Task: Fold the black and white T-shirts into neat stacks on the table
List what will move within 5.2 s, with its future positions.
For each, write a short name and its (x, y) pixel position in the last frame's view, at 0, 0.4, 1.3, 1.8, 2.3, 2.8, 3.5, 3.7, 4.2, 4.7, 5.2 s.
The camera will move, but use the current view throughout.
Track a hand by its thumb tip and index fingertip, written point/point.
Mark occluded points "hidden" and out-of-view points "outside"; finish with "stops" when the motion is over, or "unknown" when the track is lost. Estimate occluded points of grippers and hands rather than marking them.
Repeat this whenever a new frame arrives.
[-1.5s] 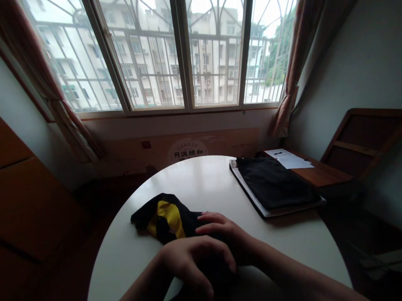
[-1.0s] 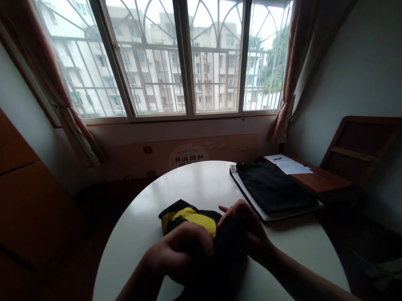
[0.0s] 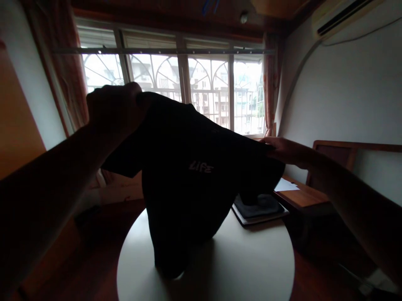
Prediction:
black T-shirt with LIFE print: (188, 184) (154, 212) (171, 209) (184, 218) (194, 224) (193, 235) (196, 234) (195, 233) (196, 234) hidden hidden
left hand: (156, 93)/(135, 98) (160, 104)/(140, 101) (150, 115)/(131, 111) unknown
right hand: (258, 153)/(257, 151) (243, 156)/(234, 145) (242, 157)/(244, 159) unknown

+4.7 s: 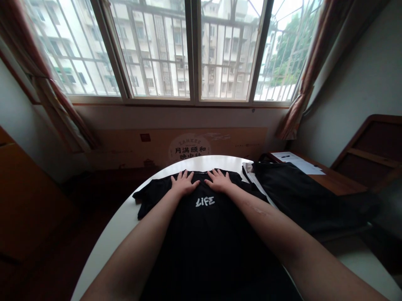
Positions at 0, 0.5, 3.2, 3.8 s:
black T-shirt with LIFE print: hidden hidden (204, 263) outside

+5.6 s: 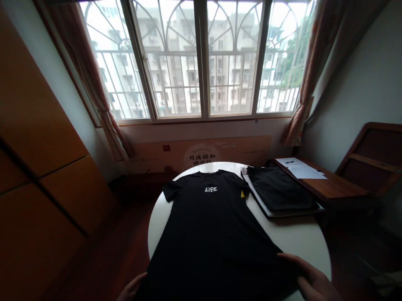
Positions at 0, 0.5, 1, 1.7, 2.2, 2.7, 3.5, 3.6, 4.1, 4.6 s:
black T-shirt with LIFE print: (210, 226) (209, 221) (207, 216) (212, 207) (211, 207) (213, 211) (207, 213) (206, 213) (207, 214) (207, 211)

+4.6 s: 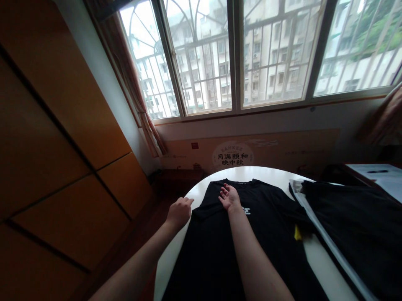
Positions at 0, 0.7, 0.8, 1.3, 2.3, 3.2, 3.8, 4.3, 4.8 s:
black T-shirt with LIFE print: (236, 241) (235, 237) (235, 236) (238, 239) (238, 239) (238, 239) (238, 239) (238, 239) (244, 238)
left hand: (189, 205)/(194, 203) (212, 183)/(207, 182) (211, 182)/(208, 182) (198, 200)/(205, 199) (217, 200)/(215, 190) (224, 192)/(216, 183) (224, 191)/(216, 181) (223, 190)/(216, 181) (224, 190)/(220, 180)
right hand: (227, 187)/(225, 184) (230, 187)/(230, 184) (229, 186)/(229, 184) (227, 187)/(226, 184) (230, 186)/(229, 184) (247, 159)/(247, 156) (303, 196)/(299, 191) (288, 196)/(287, 190) (286, 183)/(284, 180)

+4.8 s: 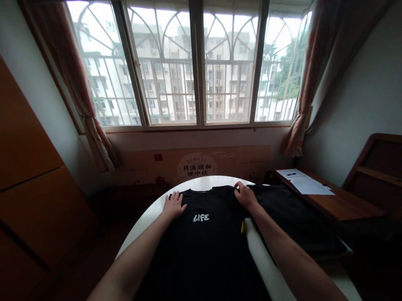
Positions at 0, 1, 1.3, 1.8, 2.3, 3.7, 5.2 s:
black T-shirt with LIFE print: (201, 246) (196, 238) (195, 240) (193, 242) (193, 243) (196, 241) (199, 242)
left hand: (187, 204)/(183, 194) (237, 207)/(235, 200) (239, 208)/(235, 199) (245, 211)/(236, 199) (251, 216)/(251, 207) (246, 209)/(238, 199) (258, 214)/(253, 217)
right hand: (237, 190)/(235, 188) (250, 182)/(247, 180) (250, 211)/(252, 210) (256, 213)/(258, 216) (257, 198)/(254, 196) (249, 190)/(251, 195) (256, 194)/(254, 199)

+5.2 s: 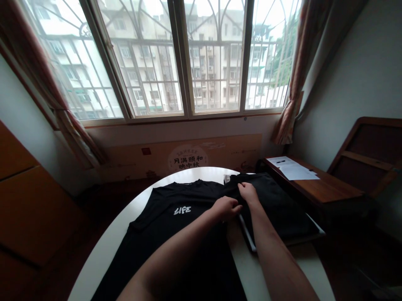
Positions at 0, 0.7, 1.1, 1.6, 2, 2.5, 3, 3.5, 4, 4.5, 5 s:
black T-shirt with LIFE print: (176, 237) (186, 231) (186, 232) (186, 235) (189, 232) (191, 233) (192, 235) (182, 240) (179, 244) (180, 242) (178, 236)
left hand: (238, 204)/(234, 208) (218, 189)/(216, 181) (219, 189)/(217, 182) (210, 181)/(211, 177) (220, 181)/(218, 177) (219, 178)/(218, 177) (219, 179)/(217, 180) (184, 178)/(185, 174) (153, 190)/(148, 195) (153, 181)/(154, 183) (149, 185)/(150, 187)
right hand: (239, 184)/(237, 190) (238, 183)/(235, 187) (220, 183)/(217, 184) (234, 203)/(229, 197) (227, 218)/(227, 217) (224, 213)/(223, 213) (227, 207)/(226, 213) (227, 196)/(226, 197) (215, 185)/(215, 179) (208, 180)/(212, 181) (212, 178)/(213, 177)

